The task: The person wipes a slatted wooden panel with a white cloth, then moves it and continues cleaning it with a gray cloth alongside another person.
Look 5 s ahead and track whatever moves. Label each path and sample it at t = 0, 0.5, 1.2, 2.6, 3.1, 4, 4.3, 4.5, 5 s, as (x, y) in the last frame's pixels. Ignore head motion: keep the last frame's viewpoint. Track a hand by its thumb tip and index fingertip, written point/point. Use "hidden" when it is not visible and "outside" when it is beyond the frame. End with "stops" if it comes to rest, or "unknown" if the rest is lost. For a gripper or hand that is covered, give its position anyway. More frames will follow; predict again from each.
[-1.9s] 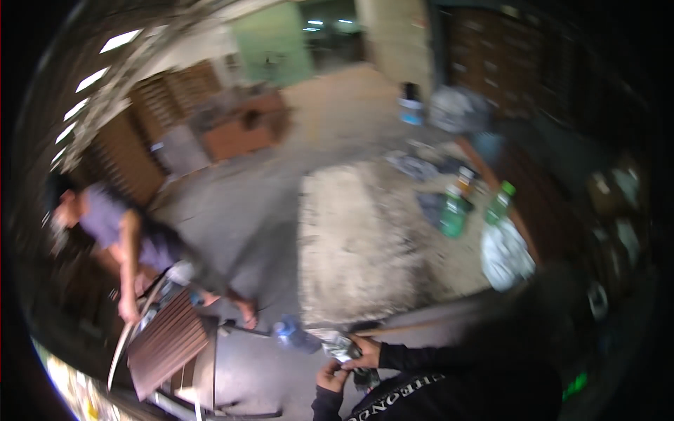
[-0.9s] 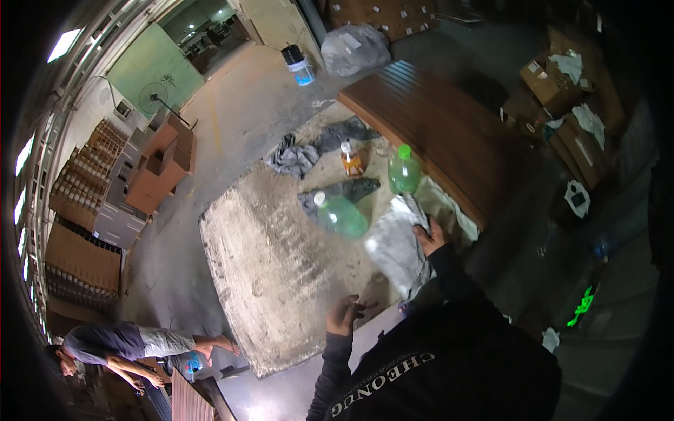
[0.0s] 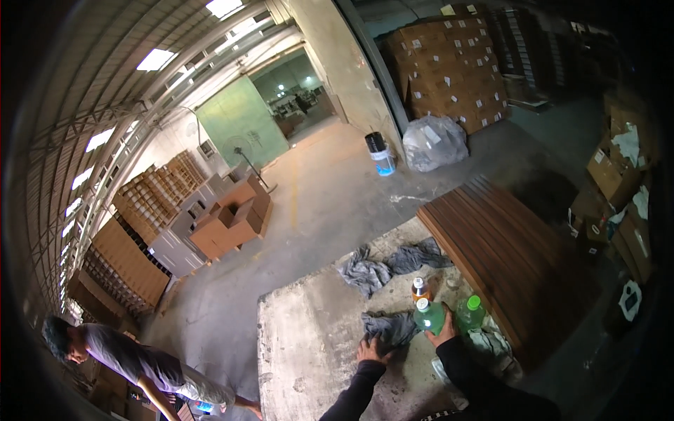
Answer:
gray cloth: (390, 328) (393, 341) (376, 379) outside (324, 408) (307, 341) (328, 353) (325, 352) (305, 375)
slatted wooden panel: outside outside outside outside outside (366, 373) (371, 377) (373, 377) (375, 373)
left hand: (390, 349)/(376, 334) (373, 347)/(375, 345) (348, 399)/(344, 390) outside (256, 388)/(254, 387) (273, 409)/(270, 403) stops
right hand: (425, 331)/(444, 306) (413, 364)/(423, 333) (394, 362)/(397, 350) outside (323, 387)/(315, 373) (285, 362)/(282, 345) (291, 347)/(297, 327) (286, 345)/(292, 329) (283, 373)/(272, 359)

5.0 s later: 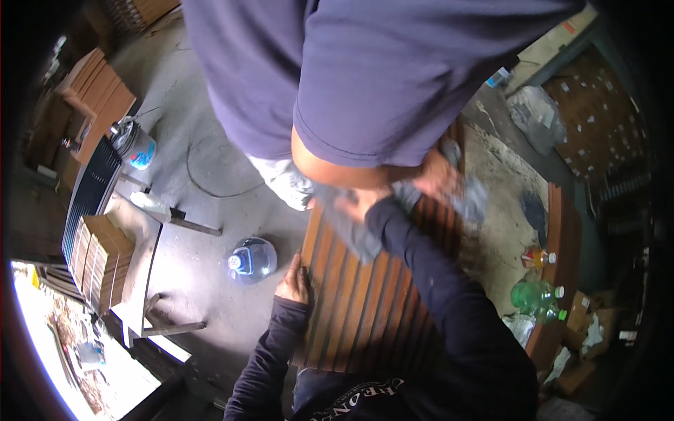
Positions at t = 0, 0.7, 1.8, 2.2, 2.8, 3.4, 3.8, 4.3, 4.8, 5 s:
gray cloth: (353, 221) (369, 274) (346, 335) (364, 281) (359, 315) (356, 301) (351, 318) (341, 326) (331, 259) (381, 276)
slatted wooden panel: (381, 247) (356, 225) (387, 239) (384, 231) (384, 230) (388, 227) (389, 233) (381, 237) (346, 222) (392, 232)
left hand: (305, 268)/(300, 252) (273, 205)/(270, 200) (321, 199)/(318, 202) (316, 198)/(312, 202) (310, 191)/(303, 196) (313, 192)/(307, 194) (314, 194)/(310, 199) (311, 194)/(305, 195) (277, 209)/(270, 195) (315, 310)/(290, 286)
right hand: (346, 211)/(342, 178) (360, 315)/(349, 293) (331, 376)/(318, 365) (345, 301)/(344, 275) (361, 336)/(360, 307) (334, 339)/(335, 312) (331, 354)/(337, 339) (326, 343)/(327, 337) (315, 263)/(322, 248) (361, 299)/(371, 291)

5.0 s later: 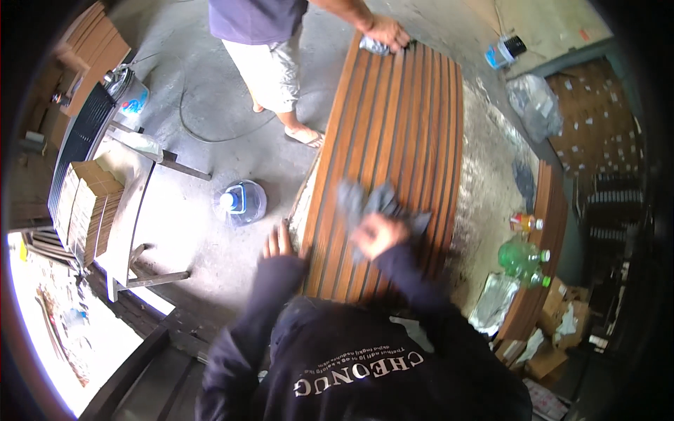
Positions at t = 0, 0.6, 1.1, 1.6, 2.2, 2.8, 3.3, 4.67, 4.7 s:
gray cloth: (376, 210) (325, 230) (339, 166) (345, 181) (415, 144) (417, 151) (433, 210) (441, 215) (441, 213)
slatted wooden panel: (388, 168) (372, 165) (369, 159) (371, 156) (385, 160) (380, 172) (386, 171) (397, 175) (398, 176)
left hand: (305, 247)/(280, 221) (300, 270)/(295, 252) (301, 274)/(297, 256) (298, 270)/(295, 251) (292, 264)/(291, 247) (283, 263)/(281, 248) (273, 253)/(273, 235) (284, 235)/(262, 217) (286, 234)/(264, 216)
right hand: (355, 234)/(365, 226) (327, 243)/(334, 237) (335, 159)/(345, 151) (345, 175)/(359, 170) (418, 134)/(428, 135) (412, 152)/(422, 152) (437, 206)/(445, 205) (441, 220)/(448, 221) (448, 207)/(453, 209)

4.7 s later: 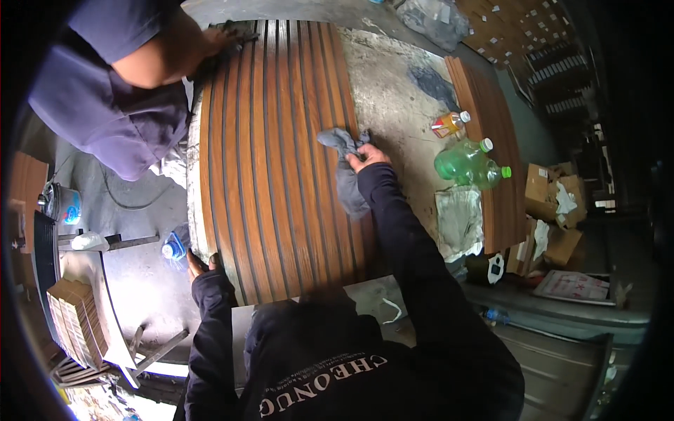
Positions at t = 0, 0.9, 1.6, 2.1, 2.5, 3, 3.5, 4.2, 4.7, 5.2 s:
gray cloth: (348, 164) (327, 257) (314, 159) (261, 181) (234, 193) (259, 244) (293, 253) (225, 290) (279, 254) (245, 236)
slatted wooden panel: (280, 153) (281, 162) (279, 158) (278, 155) (279, 170) (277, 158) (273, 167) (273, 167) (274, 152) (275, 158)
left hand: (212, 257)/(189, 251) (218, 256)/(188, 250) (218, 256)/(191, 250) (218, 255)/(194, 249) (214, 258)/(196, 248) (217, 260)/(200, 245) (260, 271)/(251, 244) (280, 310)/(258, 290) (307, 235)/(266, 228) (238, 211)/(210, 211)
right hand: (350, 155)/(359, 153) (330, 273)/(336, 267) (311, 148)/(323, 141) (245, 175)/(258, 167) (220, 198)/(227, 186) (253, 268)/(256, 253) (325, 248)/(308, 247) (355, 182)/(352, 169) (304, 170)/(312, 140) (304, 176)/(309, 144)

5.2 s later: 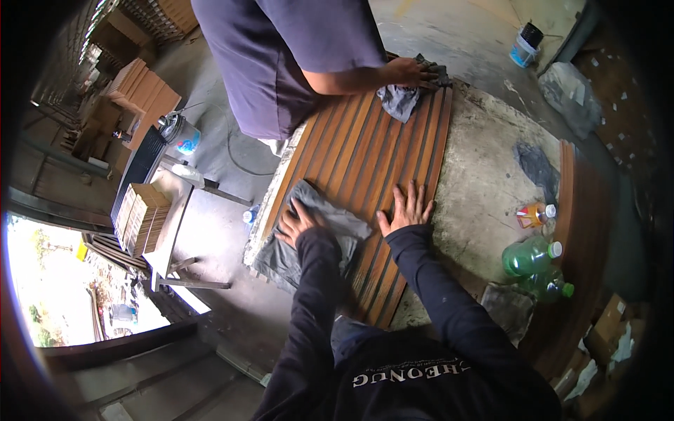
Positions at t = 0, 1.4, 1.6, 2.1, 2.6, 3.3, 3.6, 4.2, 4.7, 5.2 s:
gray cloth: (311, 234) (321, 157) (308, 206) (314, 194) (323, 181) (292, 273) (305, 256) (309, 209) (315, 206) (308, 228)
slatted wooden panel: (363, 184) (372, 170) (375, 172) (375, 178) (371, 176) (366, 183) stops
left hand: (316, 212)/(294, 199) (324, 139)/(323, 126) (314, 209)/(304, 190) (316, 197)/(315, 182) (330, 185)/(329, 164) (298, 271)/(293, 258) (302, 242)/(298, 228) (309, 200)/(306, 189) (318, 187)/(317, 176) (319, 215)/(315, 202)

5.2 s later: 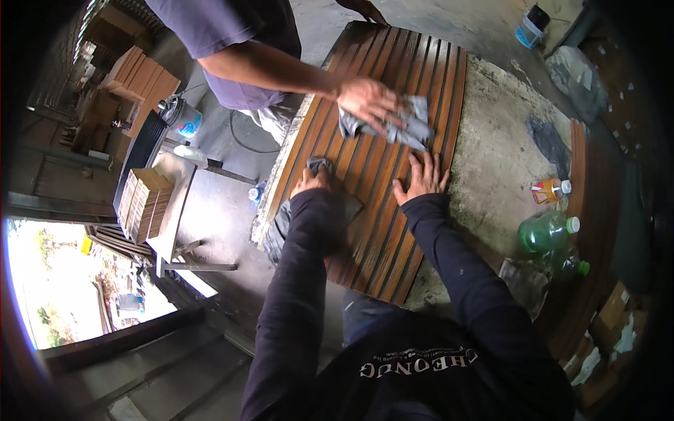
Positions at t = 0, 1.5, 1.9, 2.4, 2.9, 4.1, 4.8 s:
gray cloth: (316, 202) (294, 237) (289, 219) (305, 161) (261, 266) (292, 250) (304, 226)
left hand: (327, 187)/(323, 175) (288, 233)/(284, 214) (282, 215)/(284, 198) (305, 158)/(305, 144) (264, 273)/(264, 258) (295, 253)/(293, 235) (306, 230)/(306, 217)
right hand: (399, 181)/(414, 155) (402, 185)/(417, 159) (400, 185)/(416, 158) (399, 183)/(414, 156) (391, 197)/(411, 162) unknown

